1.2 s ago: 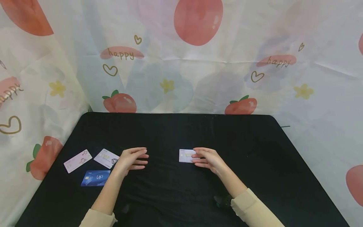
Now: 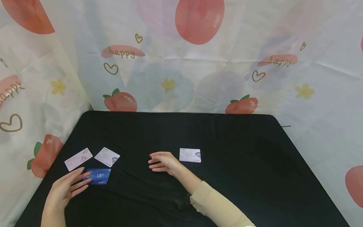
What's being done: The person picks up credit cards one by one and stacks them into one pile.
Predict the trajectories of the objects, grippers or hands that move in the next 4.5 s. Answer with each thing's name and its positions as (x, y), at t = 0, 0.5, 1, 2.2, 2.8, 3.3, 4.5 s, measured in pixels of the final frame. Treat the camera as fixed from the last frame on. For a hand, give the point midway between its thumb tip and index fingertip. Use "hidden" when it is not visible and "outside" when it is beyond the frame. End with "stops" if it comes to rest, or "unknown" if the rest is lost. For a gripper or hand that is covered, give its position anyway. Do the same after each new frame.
blue VIP card: (97, 177) (97, 177) (97, 177) (102, 176) (101, 176) (102, 176) (108, 167)
left hand: (91, 167) (84, 167) (82, 169) (93, 170) (96, 175) (100, 174) (105, 167)
right hand: (158, 156) (142, 162) (132, 167) (127, 168) (127, 167) (128, 167) (132, 162)

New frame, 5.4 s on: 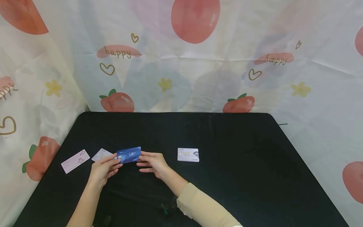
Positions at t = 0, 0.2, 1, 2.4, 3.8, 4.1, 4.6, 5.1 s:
blue VIP card: (129, 155) (135, 154) (154, 151) (179, 151) (189, 154) stops
left hand: (125, 155) (131, 154) (150, 151) (176, 149) (187, 152) stops
right hand: (146, 154) (151, 153) (170, 152) (194, 153) (204, 154) stops

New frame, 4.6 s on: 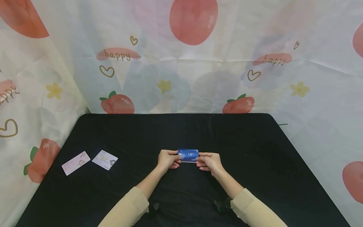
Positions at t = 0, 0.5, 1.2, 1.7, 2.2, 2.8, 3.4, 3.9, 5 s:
left hand: (187, 153) (186, 154) (186, 154) (184, 153) (173, 150) (147, 144) (119, 144) (103, 144) (93, 147)
right hand: (204, 156) (203, 156) (203, 157) (205, 153) (200, 149) (186, 148) (170, 150) (155, 156) (132, 158)

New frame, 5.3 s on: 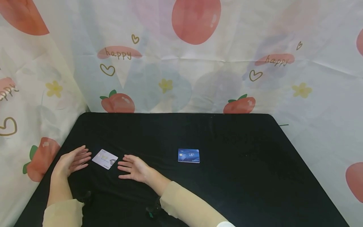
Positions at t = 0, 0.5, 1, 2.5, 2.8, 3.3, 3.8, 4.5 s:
pale lavender VIP card: (105, 159) (105, 159) (107, 159) (109, 158) (110, 158) (114, 154) (123, 151) (133, 149)
left hand: (95, 146) (97, 148) (99, 150) (106, 159) (109, 157) (111, 154) (119, 151) (129, 149)
right hand: (131, 157) (130, 156) (131, 156) (135, 152) (136, 151) (137, 151) (141, 149) (150, 148)

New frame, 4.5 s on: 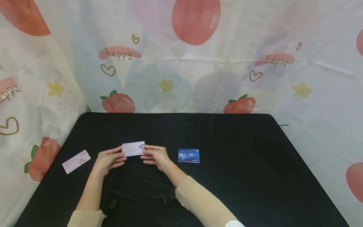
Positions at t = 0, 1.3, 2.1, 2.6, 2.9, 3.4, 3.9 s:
pale lavender VIP card: (133, 149) (158, 150) (170, 151) (176, 151) (181, 151) (186, 152) (188, 154)
left hand: (129, 149) (155, 149) (167, 150) (174, 150) (178, 150) (184, 151) (185, 153)
right hand: (150, 148) (175, 150) (186, 152) (193, 152) (197, 152) (202, 153) (203, 154)

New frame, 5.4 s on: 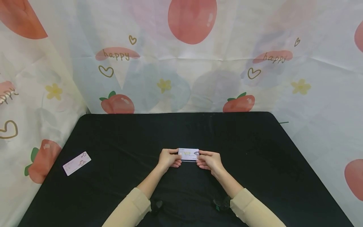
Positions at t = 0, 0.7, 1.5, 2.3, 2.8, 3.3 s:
left hand: (187, 152) (187, 153) (186, 152) (168, 148) (144, 146) (123, 148)
right hand: (204, 154) (204, 155) (205, 154) (194, 147) (180, 146) (164, 146)

